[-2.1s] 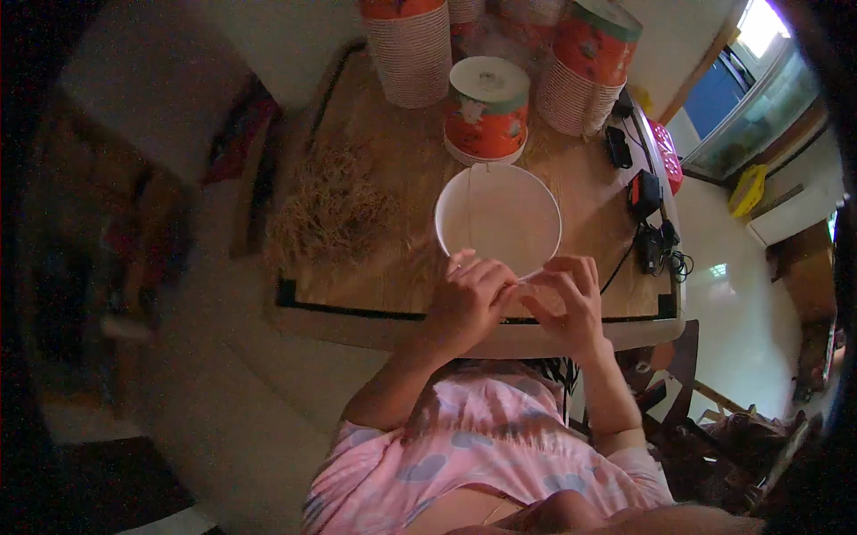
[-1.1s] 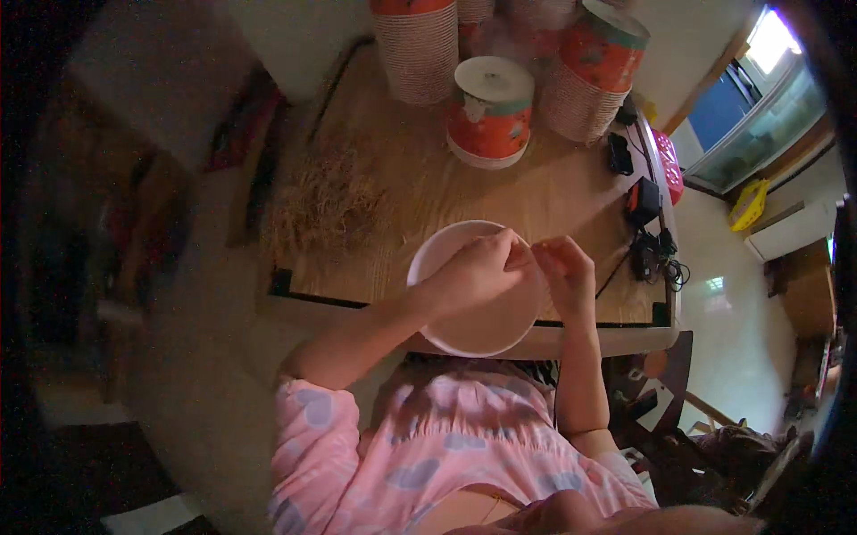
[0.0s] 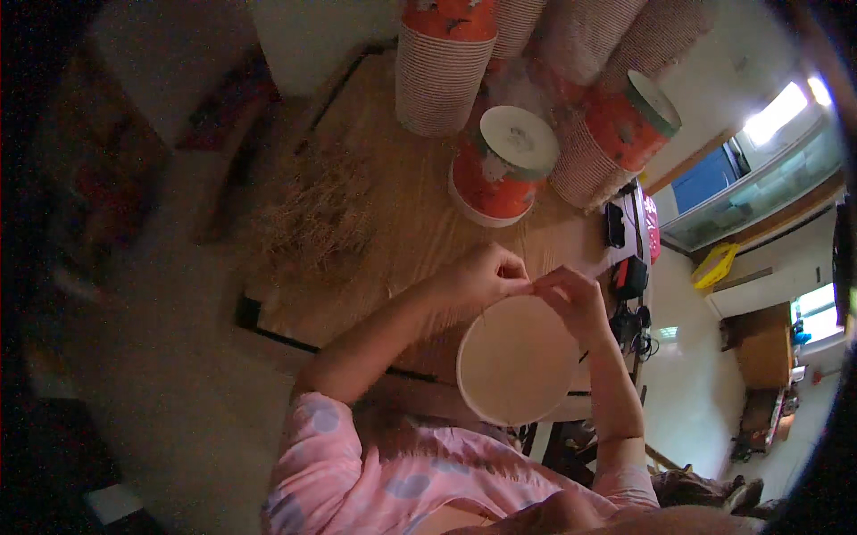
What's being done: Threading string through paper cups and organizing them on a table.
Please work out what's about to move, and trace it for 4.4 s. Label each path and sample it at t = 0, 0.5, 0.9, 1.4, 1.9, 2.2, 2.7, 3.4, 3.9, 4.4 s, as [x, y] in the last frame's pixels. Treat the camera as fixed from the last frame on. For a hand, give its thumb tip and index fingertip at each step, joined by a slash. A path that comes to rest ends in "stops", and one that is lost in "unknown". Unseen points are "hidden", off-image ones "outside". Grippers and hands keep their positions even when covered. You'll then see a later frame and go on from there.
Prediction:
orange Halloween paper cup: [517, 358] [504, 364] [494, 369] [490, 373] [485, 363] stops
piece of twine string: [528, 289] [490, 342] [482, 350] [517, 310] [519, 308] [510, 306] [507, 305] [515, 309] [516, 308] [507, 311]
left hand: [524, 286]/[520, 287] [516, 303]/[514, 297] [503, 317]/[514, 302] [502, 316]/[507, 305] [506, 296]/[510, 303] [503, 289]/[514, 302] [502, 290]/[513, 301] [505, 302]/[513, 303] [507, 299]/[512, 293] [500, 289]/[502, 285]
right hand: [540, 292]/[537, 288] [519, 298]/[520, 295] [514, 302]/[515, 297] [517, 289]/[516, 289] [532, 306]/[537, 297] [525, 300]/[526, 292] [516, 302]/[520, 293] [526, 304]/[523, 299] [529, 304]/[526, 296] [523, 302]/[527, 292]

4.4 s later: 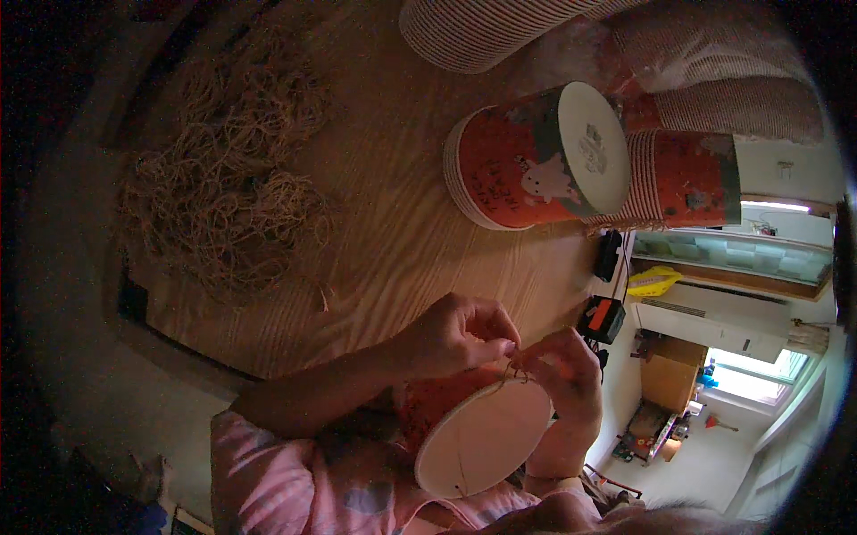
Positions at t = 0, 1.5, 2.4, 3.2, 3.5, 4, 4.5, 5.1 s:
left hand: [509, 352]/[510, 344] [520, 371]/[518, 359] [511, 356]/[509, 353] [508, 350]/[505, 348] [507, 350]/[505, 346] stops

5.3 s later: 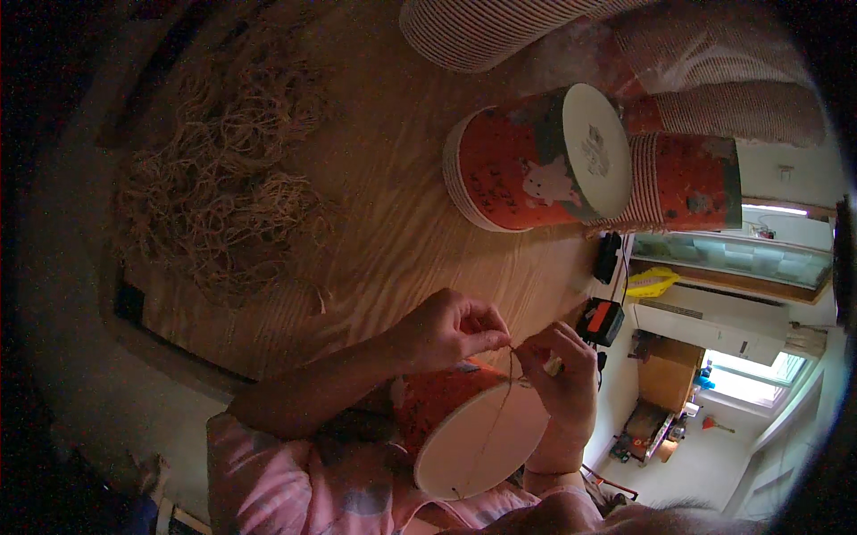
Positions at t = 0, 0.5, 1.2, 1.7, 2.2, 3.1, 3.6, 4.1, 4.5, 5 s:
orange Halloween paper cup: [470, 428] [468, 428] [471, 424] [459, 428] [464, 439] [448, 440] [445, 433] stops
piece of twine string: [509, 383] [514, 380] [511, 374] [480, 368] [486, 379] [476, 388] [473, 384] [474, 375] [470, 372] [486, 376]
left hand: [505, 343]/[502, 343] [502, 334]/[494, 337] [505, 346]/[505, 344] [502, 350]/[500, 346] [499, 354]/[492, 354] [491, 359]/[499, 327] [497, 345]/[500, 313] [499, 342]/[504, 309] [489, 347]/[500, 322] [507, 351]/[503, 340]
right hand: [522, 356]/[525, 350] [523, 357]/[530, 349] [524, 347]/[526, 339] [506, 386]/[521, 371] [518, 387]/[519, 375] [511, 361]/[508, 352] [504, 361]/[504, 351] [502, 352]/[505, 344] [509, 368]/[511, 361] [528, 362]/[536, 357]

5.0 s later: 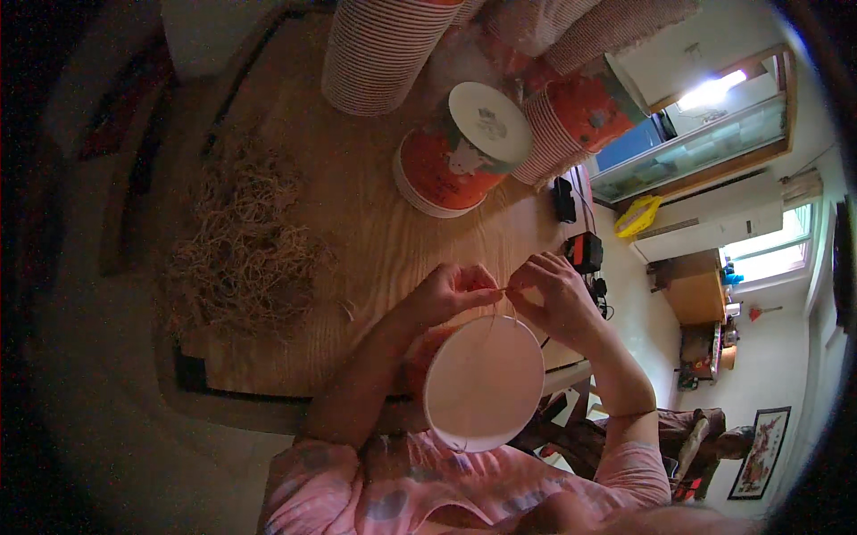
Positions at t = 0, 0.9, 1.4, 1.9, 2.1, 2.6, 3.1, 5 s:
orange Halloween paper cup: [477, 380] [478, 381] [485, 374] [485, 382] [486, 379] [486, 378] [486, 377] [463, 354]
piece of twine string: [491, 321] [476, 329] [471, 333] [462, 348] [457, 348] [456, 351] [458, 352] hidden
left hand: [498, 293]/[493, 290] [483, 288]/[476, 291] [490, 295]/[485, 298] [489, 305]/[483, 306] [485, 308]/[480, 306] [476, 312]/[472, 311] [474, 317]/[469, 314] [439, 324]/[431, 308]
right hand: [518, 294]/[521, 286] [512, 312]/[510, 310] [512, 299]/[513, 298] [495, 305]/[506, 300] [489, 309]/[503, 302] [496, 319]/[506, 318] [498, 324]/[506, 317] [586, 346]/[579, 318]

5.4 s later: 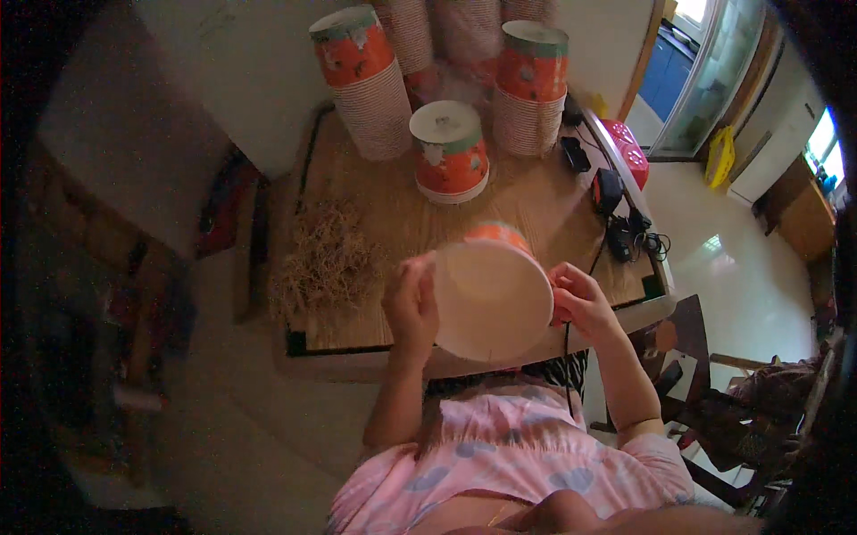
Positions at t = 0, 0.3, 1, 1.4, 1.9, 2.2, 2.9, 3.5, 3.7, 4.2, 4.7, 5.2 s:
orange Halloween paper cup: [493, 293] [501, 294] [513, 248] [576, 24] [541, 27] [531, 40] [535, 61] stops
left hand: [437, 278]/[440, 264] [437, 273]/[444, 258] [468, 286]/[478, 262] [502, 243]/[504, 216] [537, 133]/[537, 112] [533, 134]/[536, 115] [535, 140]/[537, 121] [532, 138]/[536, 111] [533, 134]/[537, 110] [534, 127]/[536, 103] [536, 122]/[536, 97] [536, 172]/[541, 147]
right hand: [553, 287]/[549, 286] [560, 278]/[560, 273] [573, 238]/[555, 189] [632, 35]/outside [585, 28]/outside [580, 40]/[558, 12] [569, 66]/[548, 39] [571, 74]/[547, 43] [570, 86]/[562, 72] [564, 128]/[568, 117] [558, 130]/[550, 117] [591, 182]/[583, 165]

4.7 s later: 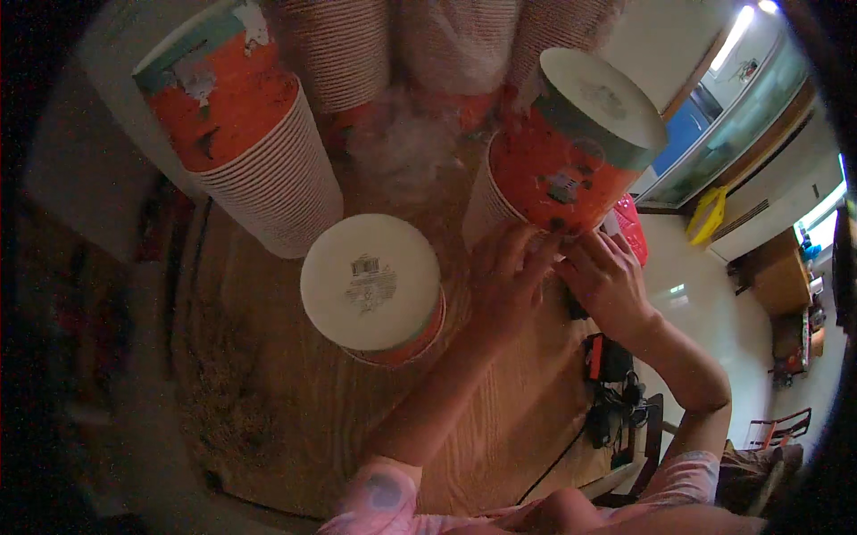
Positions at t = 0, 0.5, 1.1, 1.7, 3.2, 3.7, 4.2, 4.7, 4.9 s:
orange Halloween paper cup: [374, 288] [374, 288] [374, 288] [371, 286] [499, 441] outside outside [439, 507] [459, 477]
left hand: [543, 263]/[559, 231] [519, 323]/[537, 293] [421, 354]/[416, 334] [422, 353]/[417, 331] [365, 437]/[364, 426] outside [383, 510]/[383, 494] [374, 476]/[369, 456] [397, 467]/[390, 440]
right hand: [571, 278]/[566, 252] [594, 385]/[592, 361] [427, 322]/[422, 285] [406, 291]/[410, 282] [583, 464]/[566, 451] [506, 493]/[494, 492] outside/[521, 511] [494, 492]/[500, 471] [526, 437]/[527, 419]

